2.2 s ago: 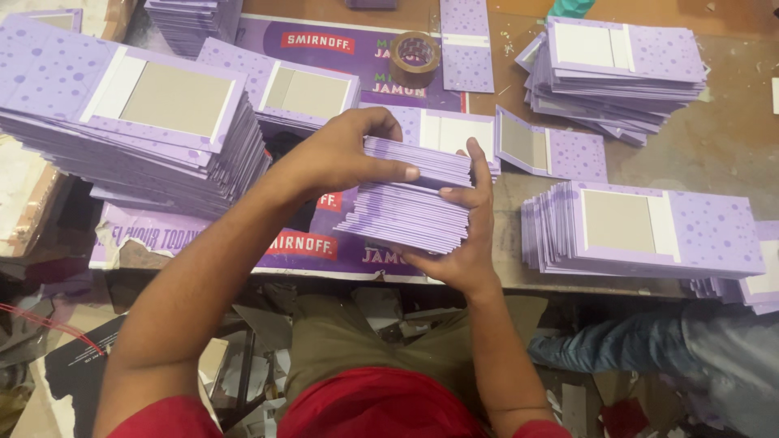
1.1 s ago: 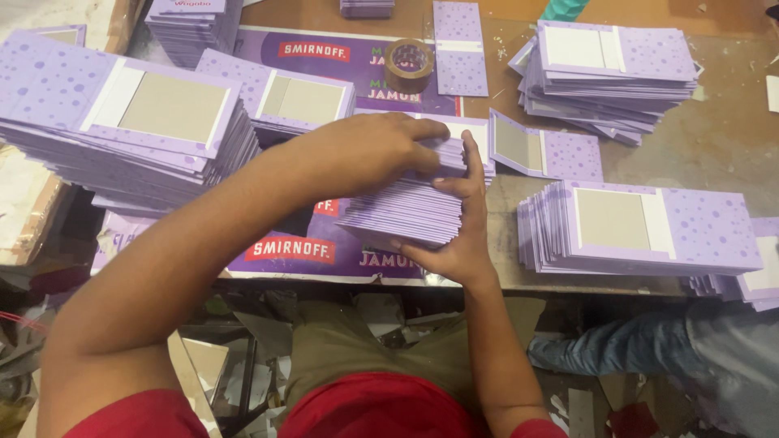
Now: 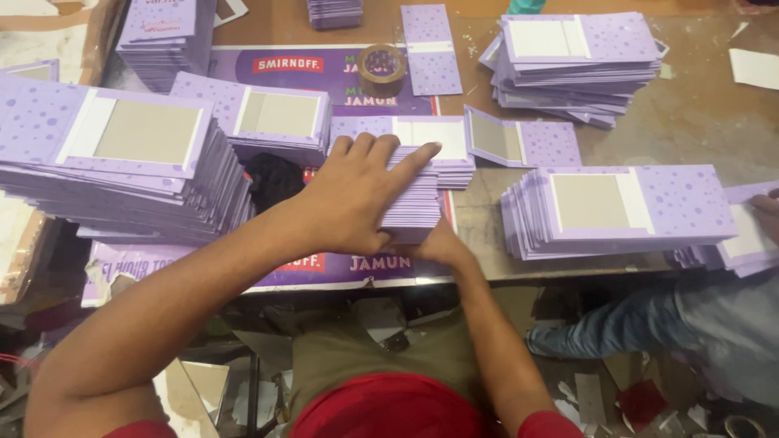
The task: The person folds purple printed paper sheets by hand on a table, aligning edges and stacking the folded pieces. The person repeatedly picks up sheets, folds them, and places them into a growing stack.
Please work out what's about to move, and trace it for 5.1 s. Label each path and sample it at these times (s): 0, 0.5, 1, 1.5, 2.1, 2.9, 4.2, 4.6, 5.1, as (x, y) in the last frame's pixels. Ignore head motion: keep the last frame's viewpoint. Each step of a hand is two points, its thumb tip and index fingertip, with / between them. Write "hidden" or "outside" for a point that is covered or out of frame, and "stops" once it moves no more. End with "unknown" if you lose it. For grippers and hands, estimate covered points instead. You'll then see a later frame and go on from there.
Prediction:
stack of purple folded sheets: (408, 197) (368, 225) (373, 218) (377, 227) (410, 247) (368, 205) (363, 211) (368, 202) (386, 192)
left hand: (380, 236)/(432, 141) (316, 266)/(301, 198) (374, 270)/(352, 192) (379, 254)/(388, 190) (374, 295)/(360, 218) (362, 263)/(359, 234) (373, 258)/(370, 233) (371, 263)/(355, 214) (355, 244)/(337, 175)
right hand: (386, 253)/(392, 180) (416, 256)/(400, 187) (399, 259)/(390, 184) (392, 260)/(397, 201) (389, 305)/(408, 253) (376, 262)/(377, 236) (287, 200)/(295, 105) (349, 160)/(361, 116) (433, 232)/(388, 208)

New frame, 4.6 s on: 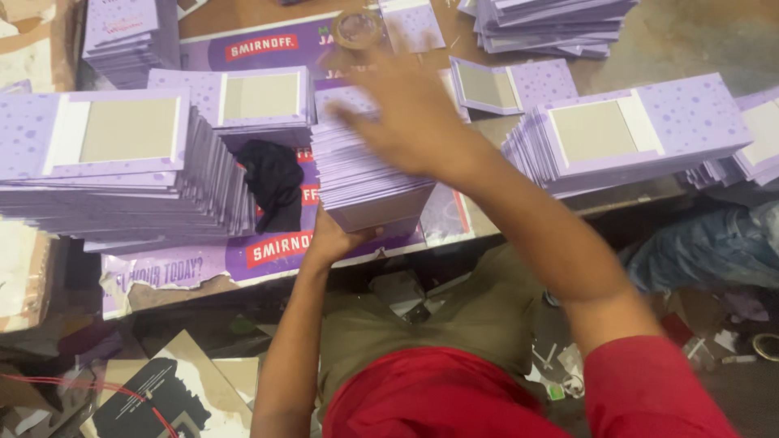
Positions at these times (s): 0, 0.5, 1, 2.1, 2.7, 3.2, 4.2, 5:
stack of purple folded sheets: (369, 170) (386, 156) (368, 187) (346, 209) (362, 203) (365, 208) (396, 212) (414, 185)
left hand: (380, 230)/(358, 184) (361, 211)/(335, 144) (375, 223)/(359, 153) (381, 233)/(359, 167) (388, 235)/(362, 163) (384, 238)/(361, 168) (386, 223)/(401, 180) (343, 229)/(332, 218)
right hand: (344, 119)/(350, 76) (438, 191)/(390, 176) (449, 210)/(462, 194) (363, 145)/(373, 88) (367, 161)/(379, 160) (368, 160)/(375, 155) (457, 200)/(464, 175) (477, 236)/(488, 225)

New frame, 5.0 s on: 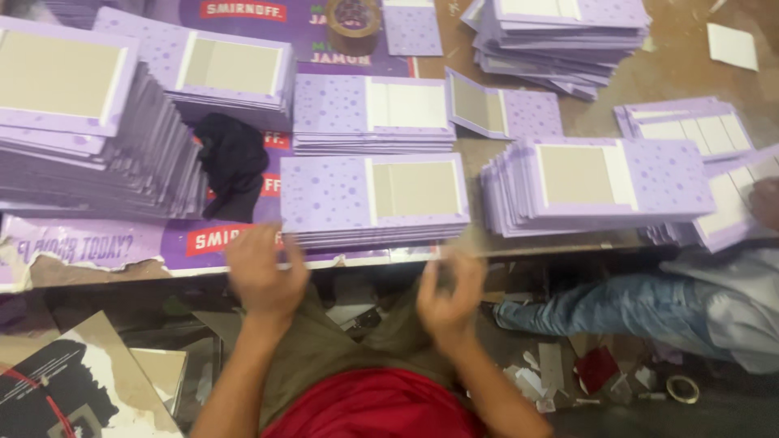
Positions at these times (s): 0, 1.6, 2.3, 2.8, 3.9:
left hand: (289, 232)/(278, 219) (234, 335)/(225, 326) (257, 304)/(254, 291) (218, 299)/(219, 296) (227, 303)/(230, 295)
right hand: (433, 260)/(445, 252) (360, 261)/(360, 251) (394, 370)/(382, 350) (393, 393)/(377, 367) (398, 386)/(388, 376)

